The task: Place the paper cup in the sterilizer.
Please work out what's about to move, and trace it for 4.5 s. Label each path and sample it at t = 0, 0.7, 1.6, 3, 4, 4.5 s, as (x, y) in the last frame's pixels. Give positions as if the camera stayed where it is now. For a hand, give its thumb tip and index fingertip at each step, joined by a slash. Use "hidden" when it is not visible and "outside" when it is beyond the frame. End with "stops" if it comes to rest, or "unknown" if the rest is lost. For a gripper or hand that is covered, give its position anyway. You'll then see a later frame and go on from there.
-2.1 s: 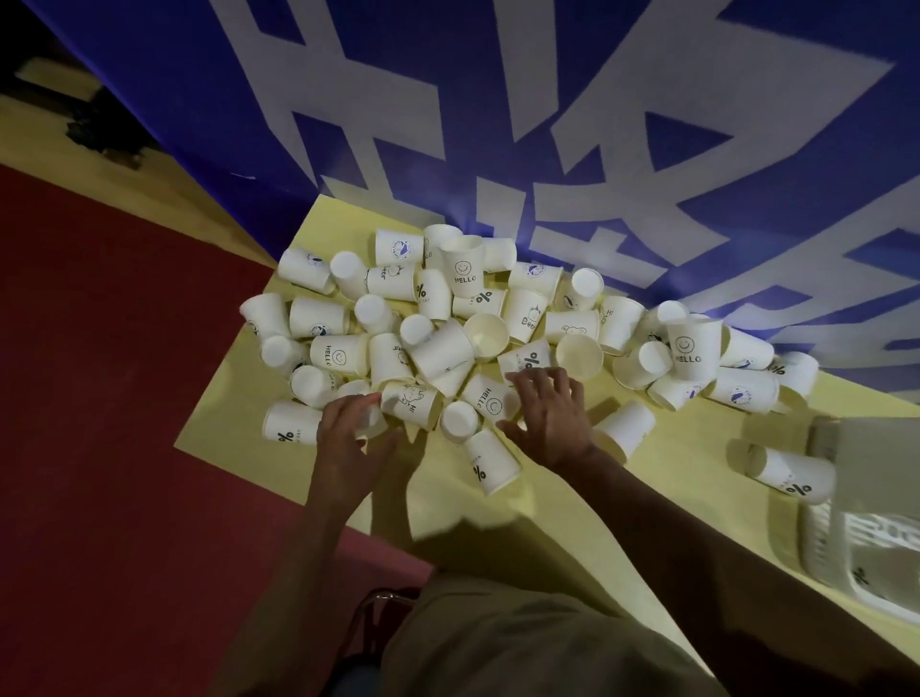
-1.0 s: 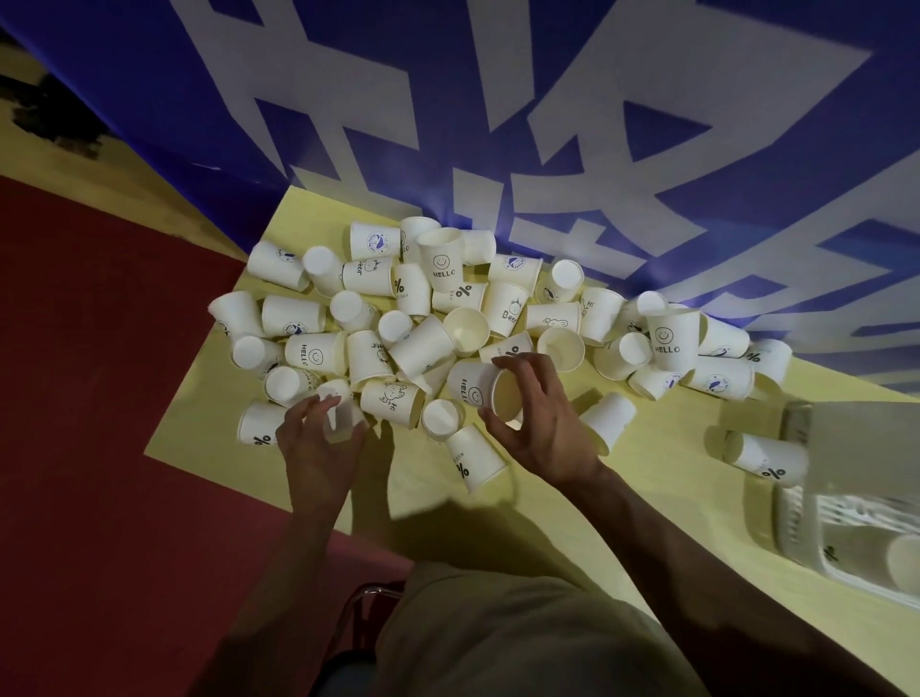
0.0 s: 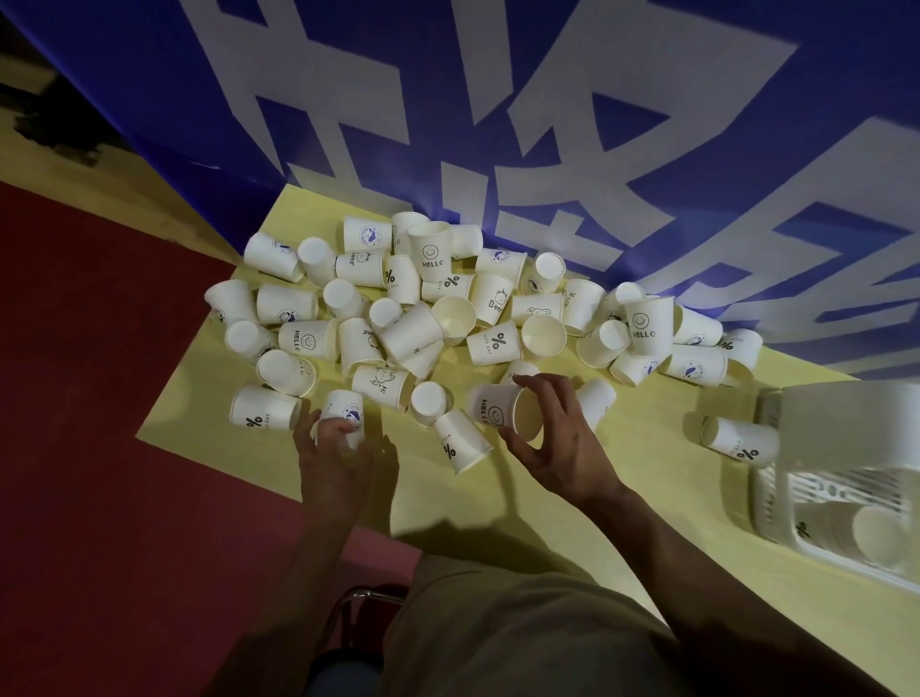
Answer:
white HELLO smiley paper cup: (506, 410) (741, 491) outside outside (867, 527) (867, 527)
white paper cup with blue whale: (342, 417) (604, 484) outside hidden hidden hidden
left hand: (370, 439)/(347, 426) (609, 511)/(585, 456) outside (882, 589)/(856, 519) (789, 590)/(783, 540) (473, 484)/(443, 446)
right hand: (504, 425)/(521, 379) (759, 520)/(785, 469) outside outside (875, 579)/(870, 531) (600, 493)/(600, 447)

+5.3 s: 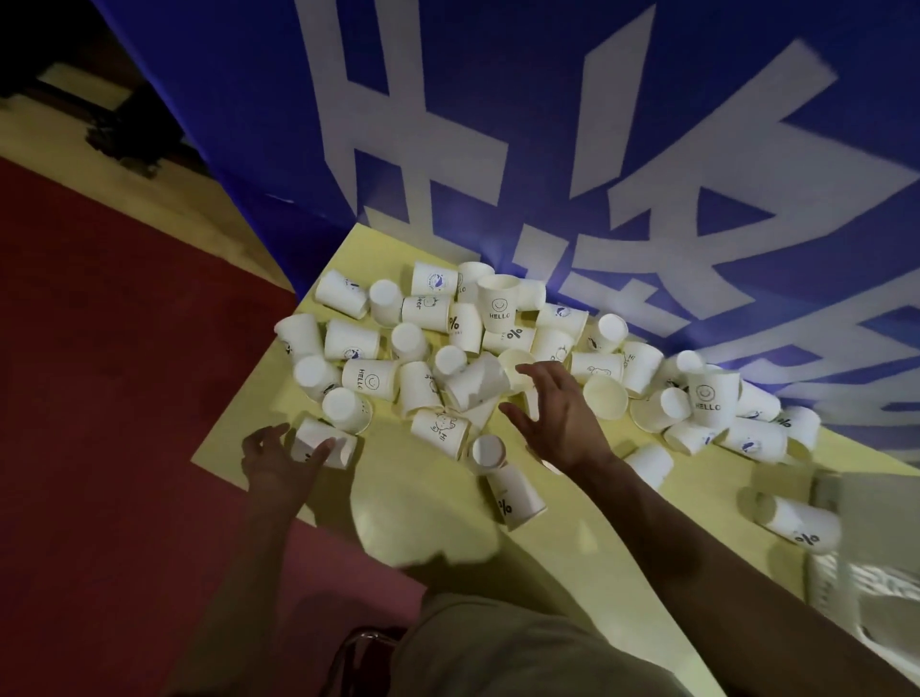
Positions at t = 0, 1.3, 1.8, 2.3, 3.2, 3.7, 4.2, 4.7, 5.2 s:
white paper cup with percent sign: (323, 444) (377, 453) (663, 513) outside outside outside outside outside outside
white paper cup: (474, 382) (472, 392) (784, 579) outside outside outside hidden hidden hidden
left hand: (333, 452)/(285, 437) (376, 459)/(357, 468) (665, 535)/(653, 534) outside outside outside outside outside outside
right hand: (504, 410)/(523, 375) (486, 394)/(494, 398) (833, 575)/(832, 586) outside outside outside outside outside outside

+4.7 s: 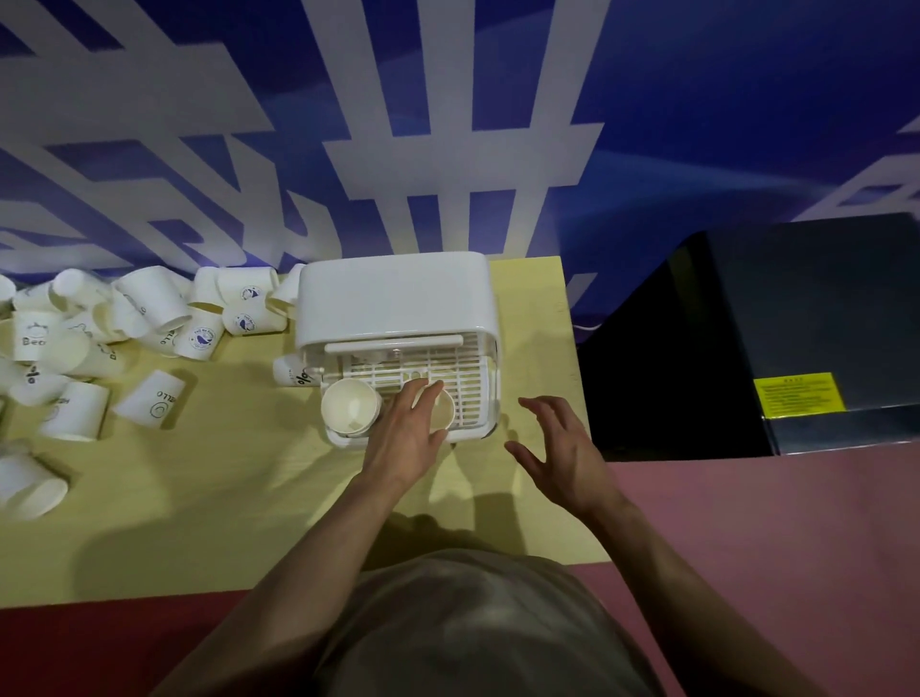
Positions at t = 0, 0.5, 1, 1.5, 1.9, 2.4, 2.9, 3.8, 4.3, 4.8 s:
white HELLO smiley paper cup: (149, 398) (149, 398) (149, 398) (149, 398) (159, 398) (163, 429) (161, 412) (159, 425) (334, 426) (369, 424)
white paper cup with percent sign: (295, 371) (295, 371) (295, 371) (295, 371) (295, 371) (284, 380) (275, 405) (227, 449) (432, 418) (438, 410)
left hand: (442, 432)/(437, 382) (412, 465)/(416, 419) (209, 510)/(204, 468) (125, 435)/(104, 394) (154, 425)/(131, 389) (148, 447)/(148, 416) (144, 440)/(132, 398) (131, 456)/(103, 394) (326, 463)/(289, 395) (375, 455)/(344, 390)
right hand: (509, 445)/(524, 402) (467, 433)/(479, 389) (257, 466)/(270, 417) (179, 443)/(197, 399) (235, 407)/(253, 364) (276, 385)/(294, 352) (248, 423)/(296, 379) (214, 482)/(247, 421) (416, 442)/(450, 386) (418, 437)/(436, 383)

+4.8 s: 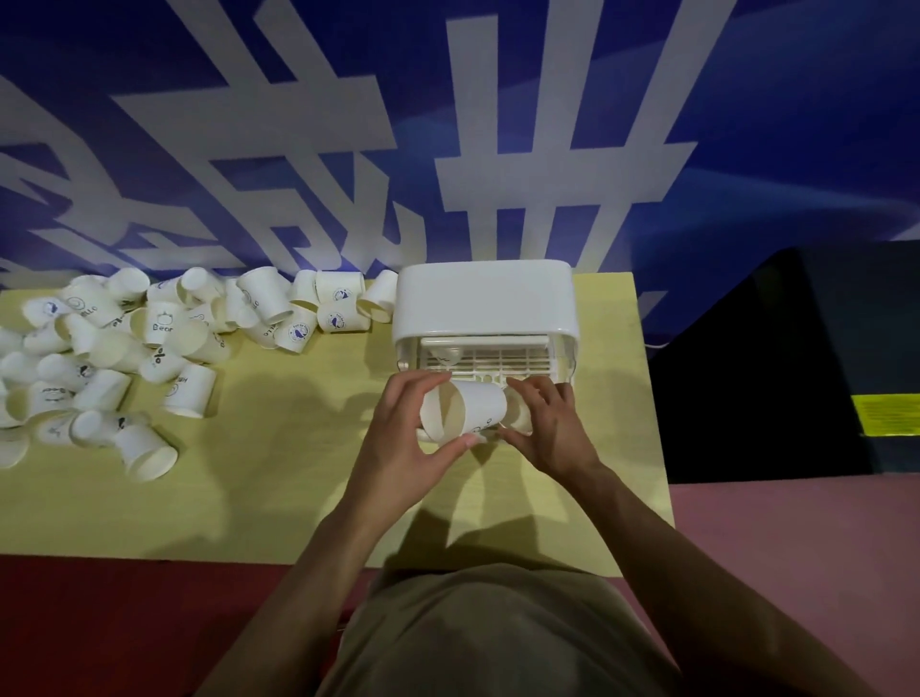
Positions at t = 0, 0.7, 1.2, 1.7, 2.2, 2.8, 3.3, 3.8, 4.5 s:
white HELLO smiley paper cup: (435, 398) (435, 398) (435, 398) (435, 398) (435, 398) (437, 394) (444, 395) (482, 359) hidden
white HELLO smiley paper cup: (464, 410) (519, 411) (535, 401) stops
white paper cup with percent sign: (517, 408) (546, 404) hidden hidden hidden hidden hidden hidden hidden
left hand: (475, 435)/(449, 374) (533, 434)/(517, 375) (557, 428)/(544, 368) (550, 424)/(530, 376) (529, 444)/(514, 390) (446, 423)/(429, 387) (447, 428)/(423, 387) (461, 410)/(461, 363) (474, 398)/(472, 370)
right hand: (497, 432)/(516, 383) (521, 430)/(550, 375) (539, 422)/(551, 386) (571, 435)/(594, 386) (544, 417)/(553, 373) (449, 432)/(461, 378) (444, 431)/(460, 384) (498, 388)/(493, 371) (495, 370)/(494, 375)

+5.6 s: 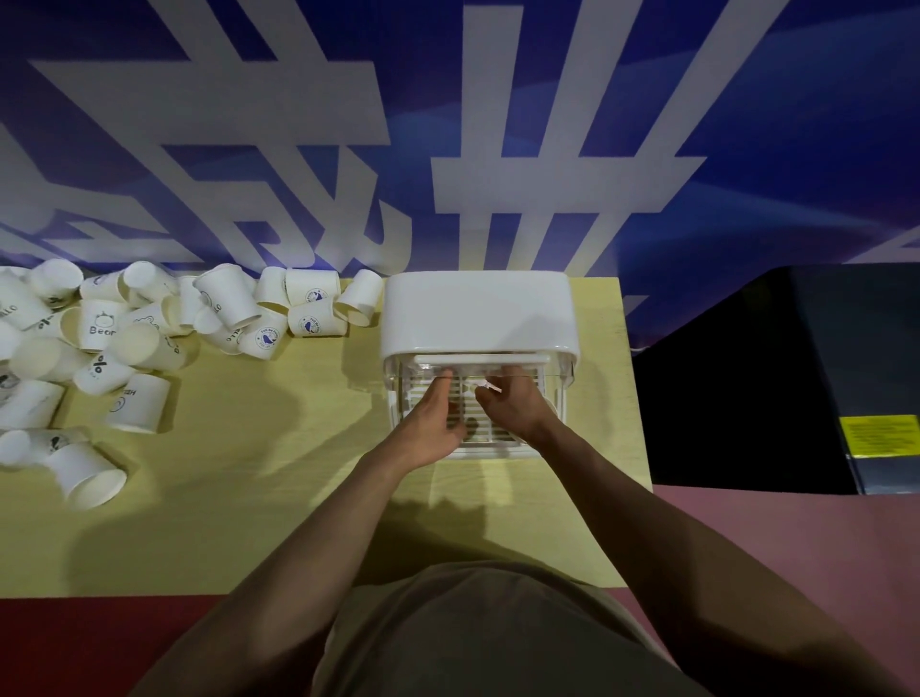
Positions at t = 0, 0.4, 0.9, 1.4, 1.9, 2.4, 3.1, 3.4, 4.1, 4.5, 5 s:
white paper cup with percent sign: (86, 474) (86, 474) (86, 474) (86, 474) (90, 467) (95, 461) (114, 458) (114, 478) (296, 444) (486, 430) (528, 416)
white HELLO smiley paper cup: (138, 402) (138, 402) (138, 402) (138, 402) (134, 403) (165, 427) (207, 460) (216, 457) (401, 472) (582, 482) (627, 456)
left hand: (465, 426)/(453, 364) (466, 439)/(446, 373) (270, 494)/(260, 450) (48, 501)/(56, 475) (73, 495)/(86, 467) (66, 462)/(98, 445) (104, 484)/(95, 433) (112, 497)/(95, 451) (300, 475)/(279, 410) (505, 463)/(486, 398) (549, 443)/(539, 384)
right hand: (484, 391)/(490, 380) (474, 415)/(492, 380) (321, 460)/(332, 422) (111, 440)/(151, 404) (119, 432)/(104, 399) (171, 464)/(111, 421) (195, 489)/(198, 437) (189, 483)/(218, 451) (380, 496)/(405, 437) (576, 509)/(603, 453) (624, 480)/(642, 427)

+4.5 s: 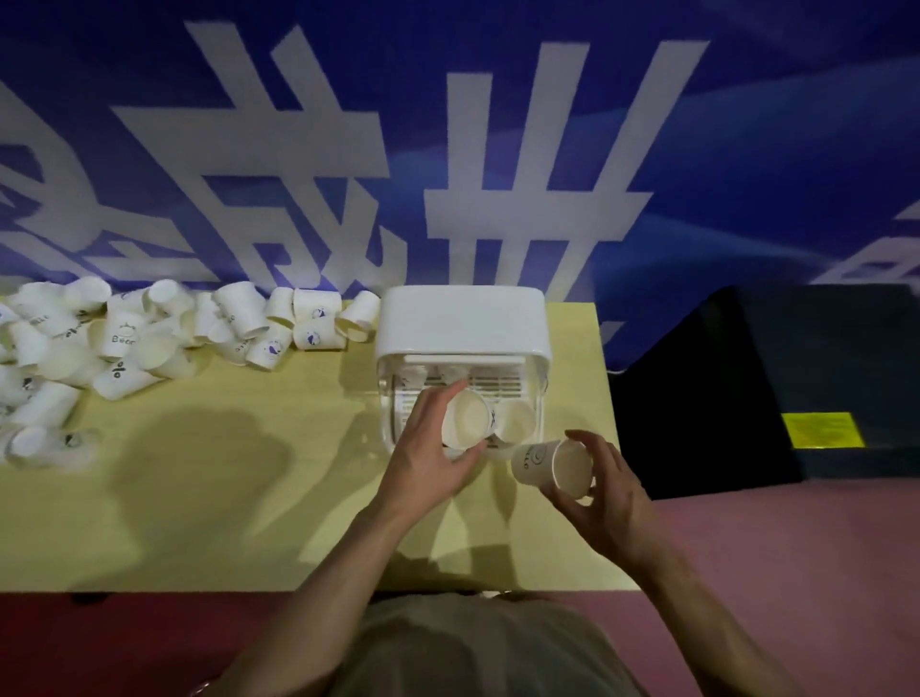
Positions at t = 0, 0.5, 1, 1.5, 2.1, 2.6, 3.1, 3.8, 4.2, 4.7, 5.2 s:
white paper cup with percent sign: (467, 420) (508, 414) (508, 424) hidden hidden hidden hidden hidden hidden hidden hidden
white HELLO smiley paper cup: (552, 466) (592, 443) (596, 426) (533, 417) (505, 420) (490, 415) stops
white paper cup with blue whale: (319, 333) (319, 333) (319, 333) (319, 333) (319, 333) (319, 333) (320, 331) (350, 378) (313, 414) (281, 413) (306, 405)
white paper cup with percent sign: (359, 315) (359, 315) (359, 315) (359, 315) (359, 315) (359, 315) (359, 315) (359, 315) (360, 311) (323, 324) (336, 362)
left hand: (482, 445)/(466, 386) (525, 436)/(515, 381) (533, 445)/(504, 394) (516, 449)/(486, 390) (433, 467)/(422, 425) (330, 435)/(329, 395) (296, 339)/(298, 313) (327, 383)/(332, 348) (286, 410)/(289, 374) (258, 411)/(254, 370) (274, 414)/(270, 364)
right hand: (545, 485)/(570, 439) (588, 462)/(604, 415) (594, 442)/(606, 399) (535, 438)/(537, 391) (493, 443)/(490, 398) (447, 438)/(476, 404) (297, 403)/(308, 381) (324, 336)/(336, 310) (334, 335)/(343, 314) (290, 342)/(314, 326) (312, 373)/(333, 335)

